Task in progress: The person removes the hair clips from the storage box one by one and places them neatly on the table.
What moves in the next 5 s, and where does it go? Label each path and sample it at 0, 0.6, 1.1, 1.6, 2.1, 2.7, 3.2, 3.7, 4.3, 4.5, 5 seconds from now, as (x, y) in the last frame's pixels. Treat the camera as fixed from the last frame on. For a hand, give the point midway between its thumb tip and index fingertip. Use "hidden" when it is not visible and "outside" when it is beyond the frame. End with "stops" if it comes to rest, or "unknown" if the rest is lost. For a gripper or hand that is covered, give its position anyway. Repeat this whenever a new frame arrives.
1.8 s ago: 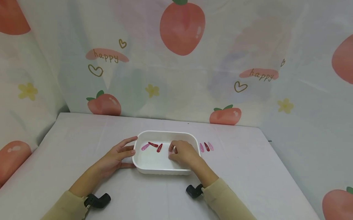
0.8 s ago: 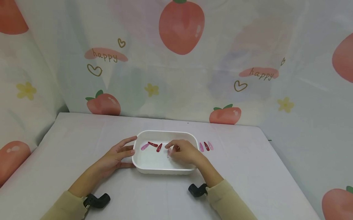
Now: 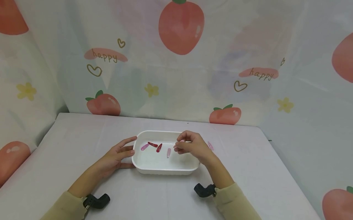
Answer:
light pink hair clip: (176, 147) (184, 137) (193, 136) (201, 131) (204, 134) (210, 136) (214, 137) (216, 140) (215, 143) stops
right hand: (183, 142) (192, 139) (197, 134) (203, 130) (208, 131) (214, 132) (219, 135) (221, 138) (221, 140) (221, 140) (217, 134)

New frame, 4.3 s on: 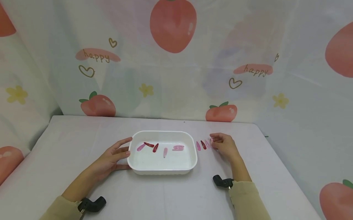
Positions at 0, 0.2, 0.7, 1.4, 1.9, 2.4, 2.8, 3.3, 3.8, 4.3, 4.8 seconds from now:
right hand: (217, 139) (217, 138) (214, 133) (194, 133) (179, 134) (168, 131) (169, 139) (169, 149) (171, 150) (170, 150) (171, 153)

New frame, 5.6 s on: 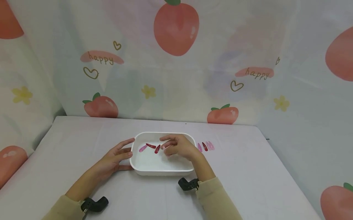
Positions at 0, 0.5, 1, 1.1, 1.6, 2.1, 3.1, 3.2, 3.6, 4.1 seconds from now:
light pink hair clip: (165, 149) (168, 144) (183, 138) (186, 138) (206, 133) (213, 136) (216, 144) stops
right hand: (169, 145) (172, 140) (187, 135) (191, 135) (211, 130) (217, 132) (221, 139) stops

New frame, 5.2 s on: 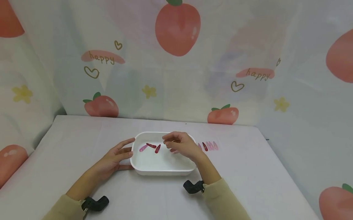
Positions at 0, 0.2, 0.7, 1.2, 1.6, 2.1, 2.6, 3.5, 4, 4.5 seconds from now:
red hair clip: (158, 149) (158, 149) (156, 151) (161, 156) (164, 159) (164, 159) (164, 155) (175, 146) (187, 140) (201, 135)
right hand: (171, 141) (166, 145) (160, 153) (165, 155) (168, 154) (166, 156) (168, 156) (178, 145) (191, 139) (205, 134)

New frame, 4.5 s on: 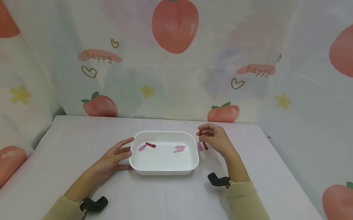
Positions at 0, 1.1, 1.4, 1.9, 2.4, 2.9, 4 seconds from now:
red hair clip: (200, 134) (217, 137) (219, 141) (220, 144) stops
right hand: (204, 133) (222, 132) (224, 136) (225, 138) (225, 135) (213, 129) (182, 144)

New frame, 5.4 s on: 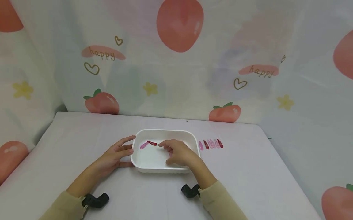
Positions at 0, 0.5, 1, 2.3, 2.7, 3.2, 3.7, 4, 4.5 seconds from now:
light pink hair clip: hidden hidden (176, 150) (180, 143) (181, 136) (187, 132) (202, 128) (211, 129) (221, 132)
right hand: (170, 154) (173, 147) (179, 140) (182, 135) (185, 134) (192, 131) (207, 126) (216, 125) (227, 128)

